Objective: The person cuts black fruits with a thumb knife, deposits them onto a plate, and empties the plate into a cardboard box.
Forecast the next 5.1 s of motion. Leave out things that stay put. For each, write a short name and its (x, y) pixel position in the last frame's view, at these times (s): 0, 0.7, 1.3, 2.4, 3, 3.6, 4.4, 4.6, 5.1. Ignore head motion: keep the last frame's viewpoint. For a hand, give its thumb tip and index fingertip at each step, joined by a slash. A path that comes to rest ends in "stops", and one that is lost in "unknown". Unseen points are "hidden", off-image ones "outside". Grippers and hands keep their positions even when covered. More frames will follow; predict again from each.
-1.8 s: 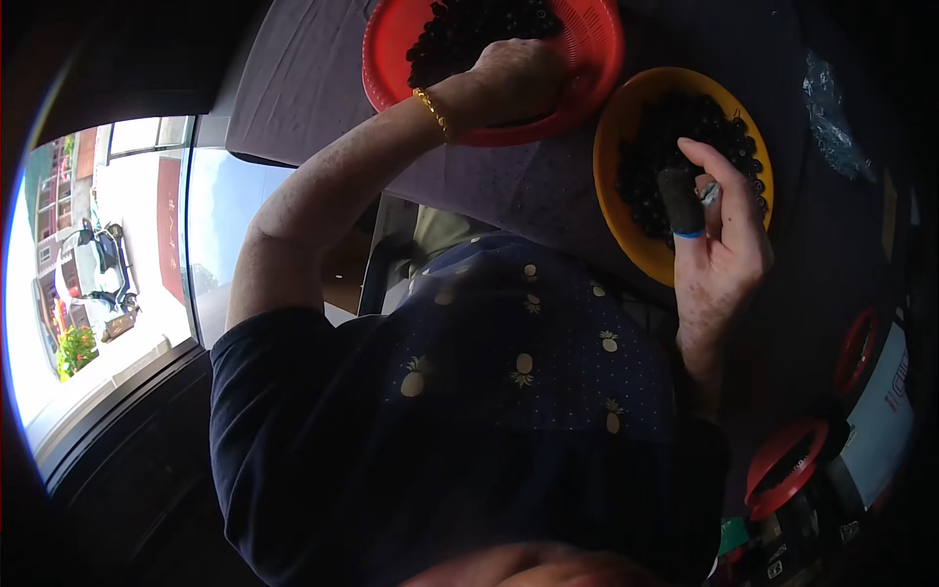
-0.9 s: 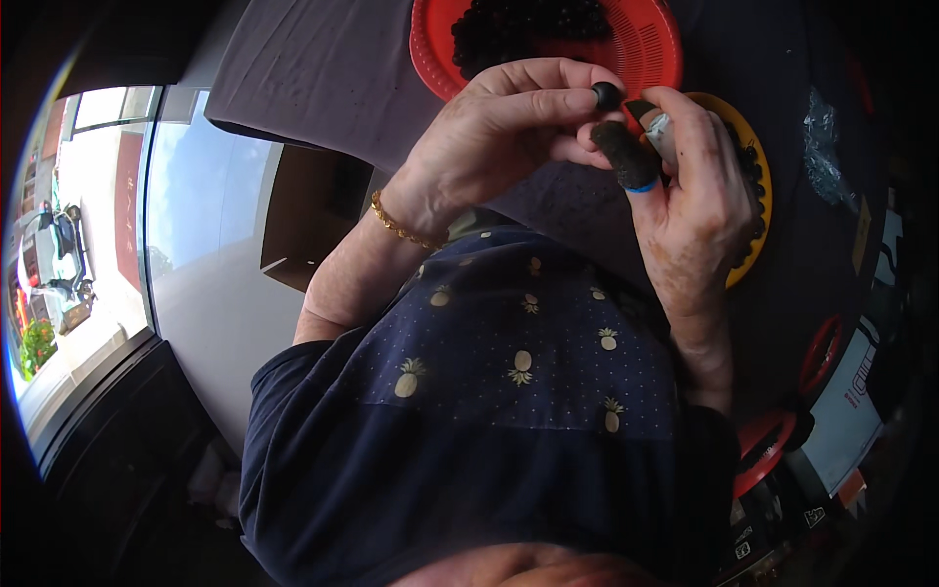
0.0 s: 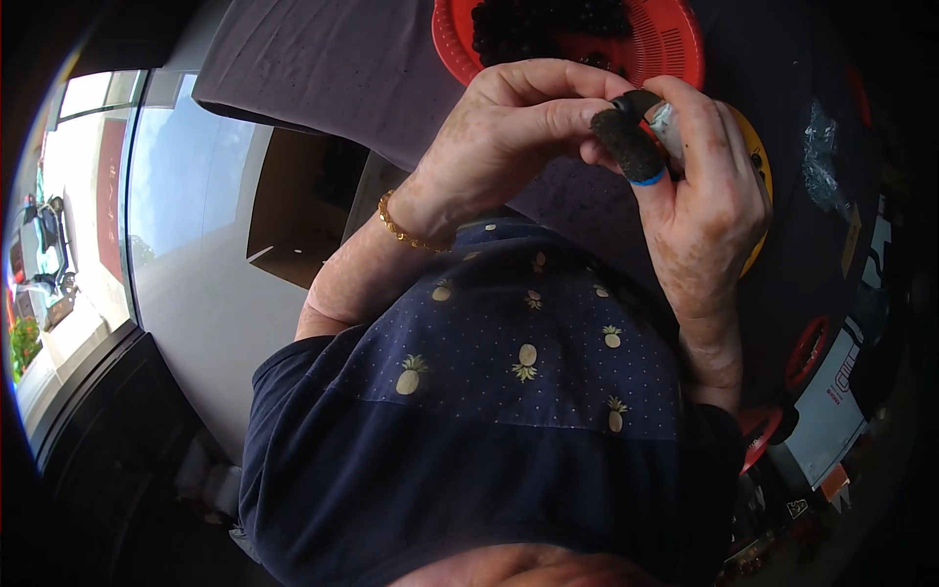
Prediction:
small curved knife with taped handle: (663, 123) (647, 152) (659, 228) (685, 257) (749, 235) (737, 230) (697, 188) (695, 174) (646, 108)
small round black fruit: (621, 107) (612, 135) (618, 126) (643, 110) hidden hidden hidden hidden hidden
small round black fruit: hidden hidden hidden hidden hidden hidden (641, 83) (634, 88) (602, 92)
left hand: (592, 109)/(624, 83) (584, 110)/(624, 122) (574, 105)/(631, 112) (622, 99)/(668, 105) (687, 202)/(692, 190) (568, 83)/(584, 81) (623, 79)/(652, 72) (623, 88)/(653, 71) (572, 93)/(607, 69)
right hand: (618, 127)/(653, 84) (593, 162)/(640, 115) (617, 200)/(655, 137) (673, 212)/(687, 184) (735, 206)/(744, 185) (713, 199)/(734, 185) (664, 166)/(689, 142) (649, 154)/(681, 123) (596, 116)/(637, 69)

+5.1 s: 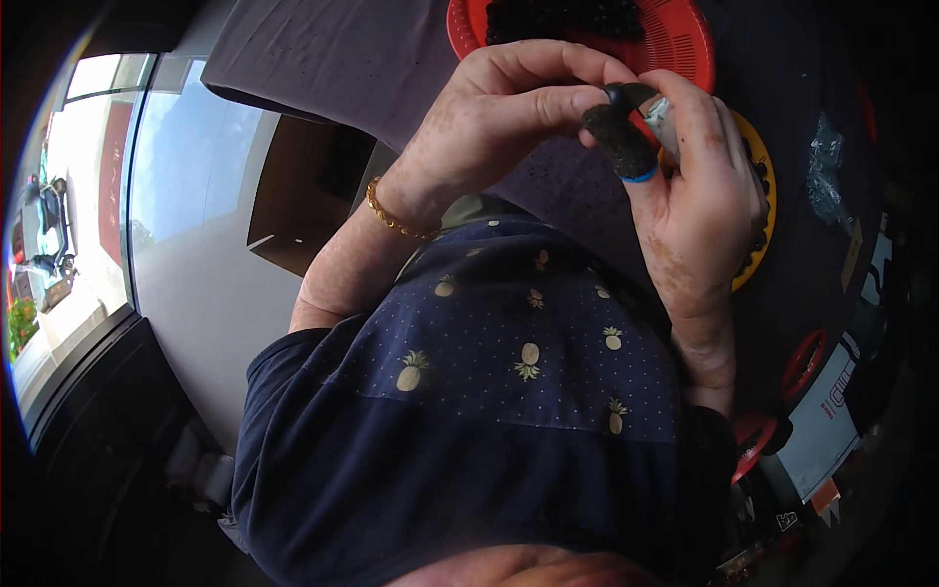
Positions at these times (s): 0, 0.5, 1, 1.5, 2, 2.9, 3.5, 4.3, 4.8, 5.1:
small curved knife with taped handle: (659, 116) (648, 104) (654, 106) (651, 121) (650, 171) (658, 223) (754, 248) (729, 221) (710, 201) (670, 147)
small round black fruit: (616, 98) (603, 88) (609, 90) (608, 107) (598, 137) (634, 140) hidden hidden hidden hidden
left hand: (586, 97)/(621, 75) (570, 92)/(610, 71) (581, 94)/(616, 72) (584, 99)/(621, 92) (569, 111)/(615, 136) (614, 133)/(643, 130) (637, 205)/(667, 187) (528, 55)/(545, 42) (600, 100)/(623, 79) (588, 100)/(626, 82)
right hand: (609, 122)/(652, 77) (601, 112)/(638, 69) (606, 110)/(642, 67) (612, 123)/(641, 79) (581, 186)/(638, 137) (649, 186)/(674, 147) (728, 214)/(751, 196) (706, 203)/(736, 188) (680, 178)/(698, 147) (633, 142)/(661, 93)

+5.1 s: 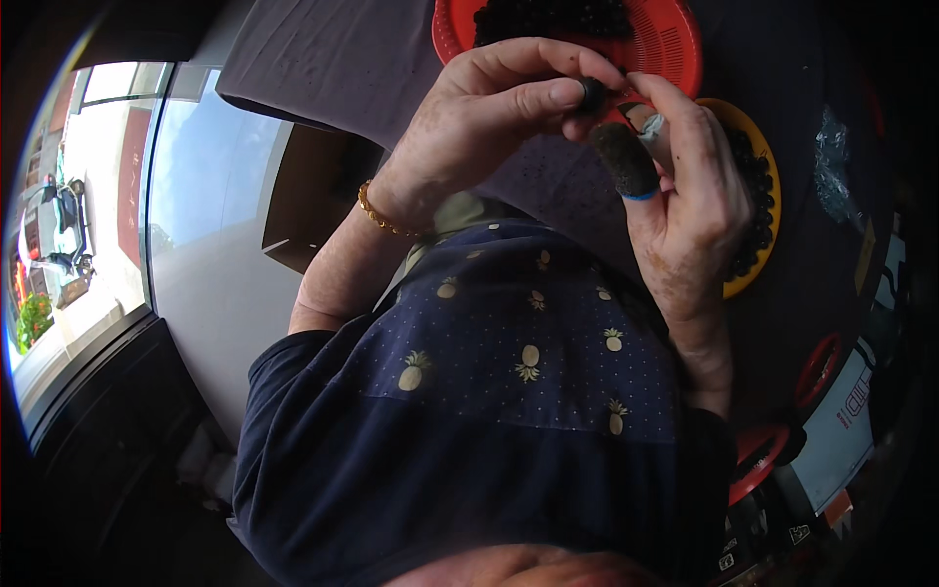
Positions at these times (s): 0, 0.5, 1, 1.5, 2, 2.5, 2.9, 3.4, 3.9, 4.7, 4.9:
small curved knife with taped handle: (651, 131) (615, 91) (599, 85) (603, 91) (602, 124) (629, 189) (619, 181) (768, 251) (732, 236) (720, 237) (711, 210)
small round black fruit: (590, 94) (558, 75) (556, 80) (561, 85) (567, 103) (567, 102) (594, 114) hidden hidden hidden hidden
left hand: (568, 92)/(607, 74) (537, 76)/(579, 54) (523, 82)/(566, 58) (528, 83)/(571, 73) (537, 85)/(585, 98) (527, 83)/(585, 93) (556, 95)/(610, 95) (667, 215)/(688, 201) (542, 35)/(553, 28) (555, 40)/(566, 34) (584, 10)/(604, 2)
right hand: (616, 129)/(639, 80) (580, 106)/(603, 53) (557, 100)/(585, 55) (562, 102)/(588, 60) (548, 134)/(592, 91) (595, 147)/(616, 90) (587, 152)/(612, 94) (743, 215)/(761, 194) (705, 203)/(725, 182) (688, 199)/(709, 175) (681, 189)/(697, 161)

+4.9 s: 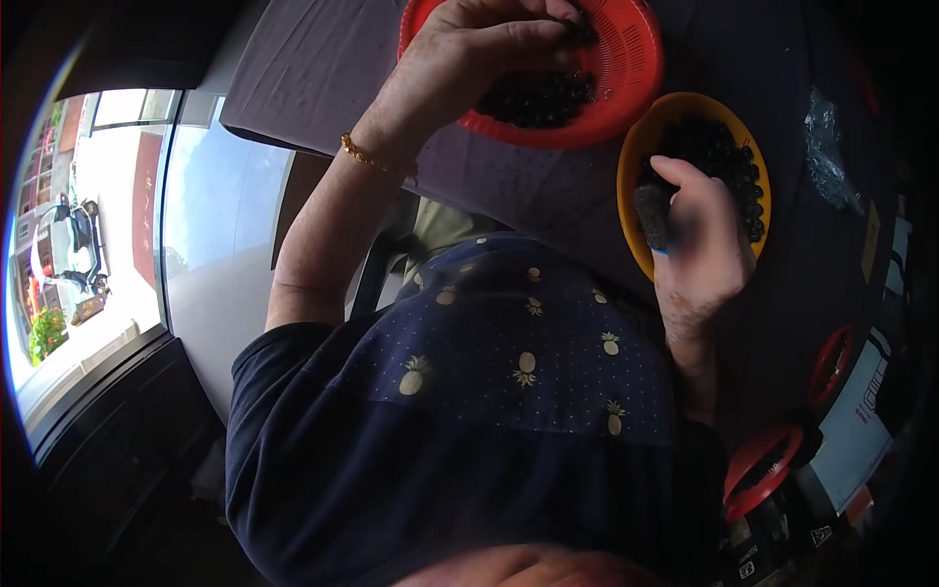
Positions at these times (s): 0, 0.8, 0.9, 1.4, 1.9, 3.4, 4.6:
small curved knife with taped handle: (686, 205) (596, 80) (595, 80) (589, 87) (585, 113) (606, 109) (608, 158)
small round black fruit: (578, 28) (548, 72) (545, 74) (543, 83) (549, 103) (549, 97) (549, 132)
left hand: (543, 22)/(564, 11) (512, 69)/(561, 58) (507, 75)/(554, 59) (507, 86)/(551, 60) (513, 92)/(568, 84) (516, 83)/(559, 83) (514, 108)/(567, 126)
right hand: (654, 187)/(667, 157) (553, 98)/(587, 56) (551, 97)/(584, 56) (548, 105)/(577, 62) (553, 125)/(572, 79) (551, 127)/(590, 62) (557, 169)/(591, 112)

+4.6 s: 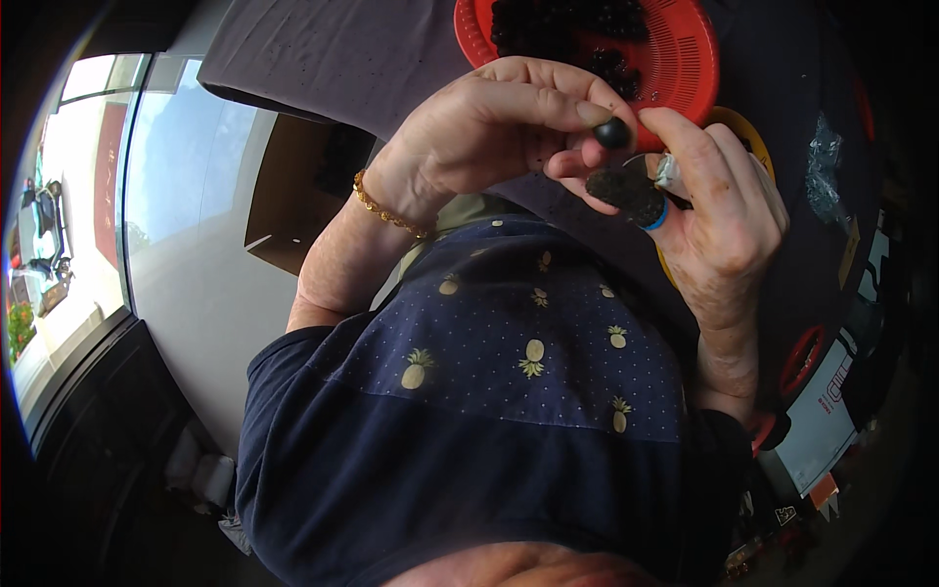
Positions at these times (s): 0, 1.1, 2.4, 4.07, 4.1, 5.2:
small curved knife with taped handle: (666, 172) (721, 267) hidden (655, 112) (653, 112) (676, 167)
small round black fruit: (612, 134) (709, 168) hidden hidden hidden hidden
small round black fruit: hidden hidden (661, 20) (612, 102) (610, 104) (617, 116)
left hand: (584, 102)/(626, 129) (699, 153)/(714, 156) (650, 8)/(668, 16) (586, 96)/(620, 85) (586, 97)/(621, 87) (584, 106)/(635, 101)
right hand: (609, 172)/(657, 122) (705, 227)/(743, 193) (716, 199)/(741, 179) (601, 118)/(647, 75) (600, 119)/(646, 76) (616, 154)/(659, 93)

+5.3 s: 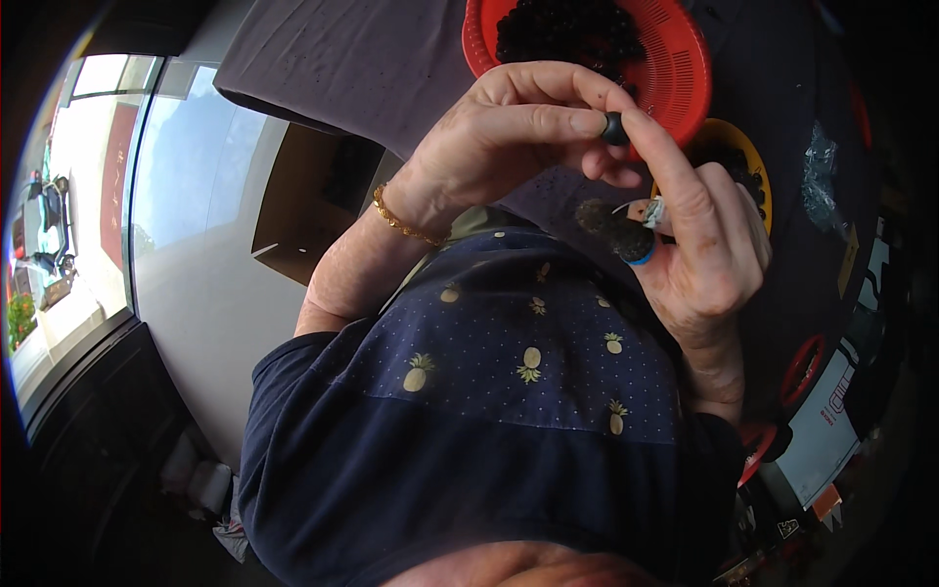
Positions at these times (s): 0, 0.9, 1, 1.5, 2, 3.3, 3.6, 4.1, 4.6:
small curved knife with taped handle: (651, 213) (687, 153) (678, 154) (668, 159) (674, 186) (760, 297) (754, 287) (742, 275) (741, 280)
small round black fruit: (615, 128) (631, 133) (630, 137) (625, 143) (619, 152) hidden hidden hidden hidden
left hand: (586, 119)/(634, 111) (610, 131)/(640, 116) (612, 128)/(639, 118) (605, 133)/(637, 120) (592, 126)/(634, 146) (712, 236)/(726, 221) (634, 44)/(629, 36) outside (568, 5)/(558, 3)
right hand: (612, 185)/(646, 119) (637, 151)/(682, 101) (633, 153)/(676, 102) (629, 161)/(669, 108) (622, 181)/(664, 132) (750, 262)/(771, 244) (742, 253)/(761, 235) (731, 245)/(750, 225) (725, 247)/(746, 226)

